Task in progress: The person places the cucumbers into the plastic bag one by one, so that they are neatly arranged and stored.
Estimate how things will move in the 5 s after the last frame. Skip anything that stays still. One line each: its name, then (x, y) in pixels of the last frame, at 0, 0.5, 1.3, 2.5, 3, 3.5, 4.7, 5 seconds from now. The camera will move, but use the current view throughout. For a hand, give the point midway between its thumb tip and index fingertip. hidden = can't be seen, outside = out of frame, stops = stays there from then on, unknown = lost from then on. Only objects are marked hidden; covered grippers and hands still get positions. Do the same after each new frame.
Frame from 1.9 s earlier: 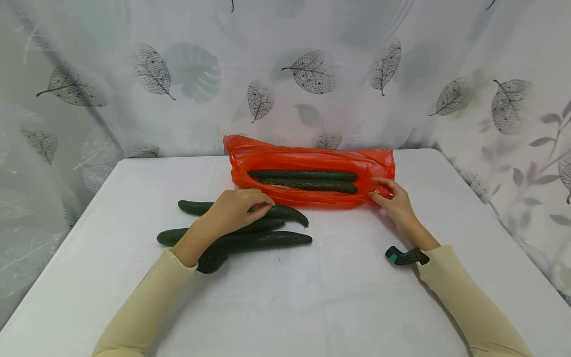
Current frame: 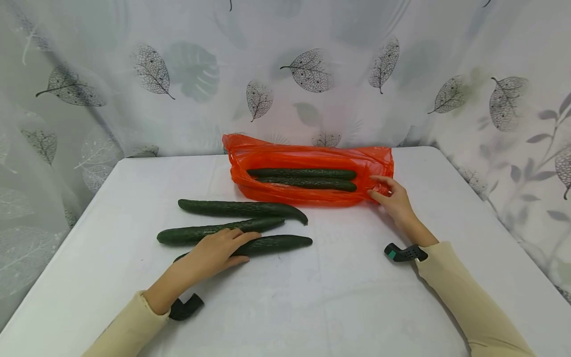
dark green cucumber with a bent end: (243, 247) (245, 248) (254, 238) (276, 202) (288, 188) (293, 176) (306, 165) (305, 165)
left hand: (256, 248) (261, 249) (272, 242) (291, 204) (301, 190) (306, 178) (318, 166) (318, 165)

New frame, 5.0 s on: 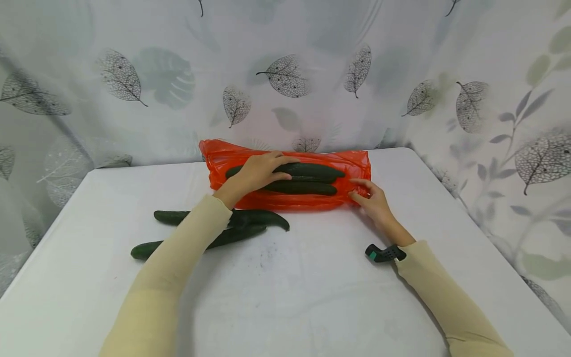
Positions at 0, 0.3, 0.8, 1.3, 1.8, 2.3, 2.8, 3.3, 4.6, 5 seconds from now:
left hand: (297, 170) (297, 170) (294, 168) (295, 165) (296, 165) (295, 167) (290, 167) (288, 169) (282, 173) (283, 179)

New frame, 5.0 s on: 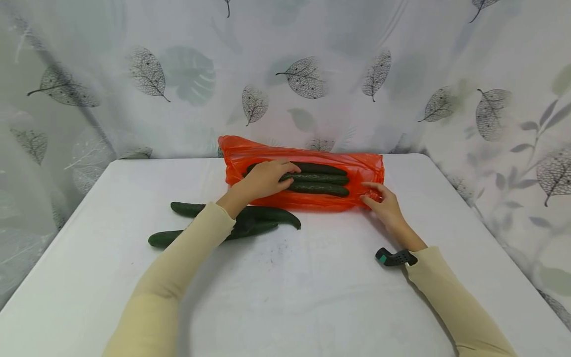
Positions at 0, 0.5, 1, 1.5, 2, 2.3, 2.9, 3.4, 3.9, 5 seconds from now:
straight dark green cucumber: (213, 234) (213, 234) (213, 234) (213, 234) (213, 234) (213, 234) (214, 234) (214, 234) (214, 235) (225, 225)
left hand: (299, 178) (300, 186) (297, 197) (289, 209) (279, 219) (270, 225) (247, 229) (232, 234) (232, 236) (246, 226)

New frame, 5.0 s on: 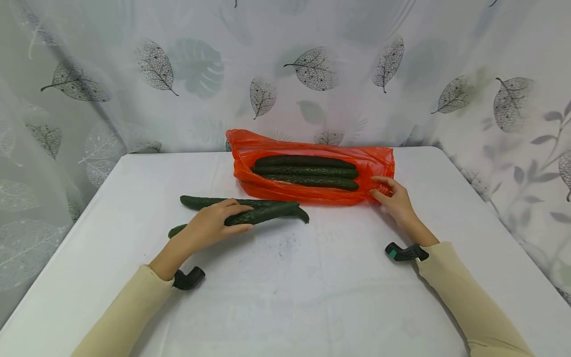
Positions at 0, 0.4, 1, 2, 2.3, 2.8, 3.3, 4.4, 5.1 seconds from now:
straight dark green cucumber: (234, 219) (246, 212) (272, 193) (305, 169) (310, 165) (311, 170) (305, 178) (299, 191) (297, 191)
left hand: (254, 220) (264, 214) (288, 197) (319, 172) (324, 169) (325, 173) (320, 181) (313, 193) (299, 191)

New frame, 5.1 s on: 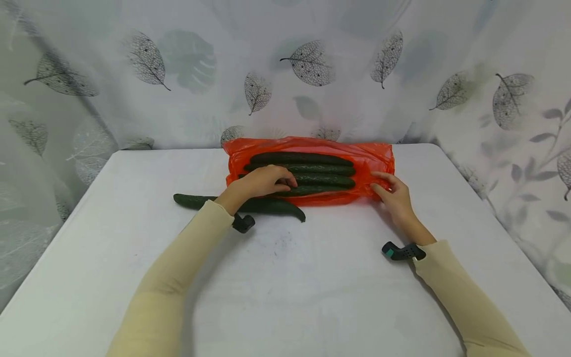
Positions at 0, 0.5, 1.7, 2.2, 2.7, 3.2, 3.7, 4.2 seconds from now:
long cucumber with a hooked tip: (241, 204) (241, 204) (241, 205) (241, 207) (241, 207) (246, 206) (247, 205) (256, 200)
left hand: (296, 189) (284, 184) (250, 206) (249, 210) (250, 209) (254, 209) (259, 208) (269, 204)

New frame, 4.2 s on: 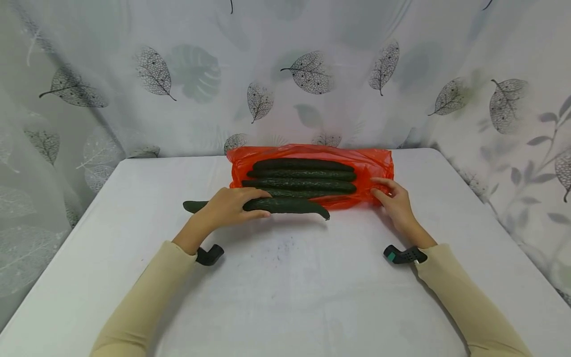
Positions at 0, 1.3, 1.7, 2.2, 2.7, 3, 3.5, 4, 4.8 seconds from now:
long cucumber with a hooked tip: (259, 204) (305, 185) (317, 185) (318, 177) (319, 167) (318, 162) (315, 155) stops
left hand: (271, 208) (316, 187) (325, 187) (326, 176) (328, 166) (328, 162) (326, 156) stops
right hand: (373, 184) (375, 185) (375, 184) (377, 184) (380, 183) (381, 182) stops

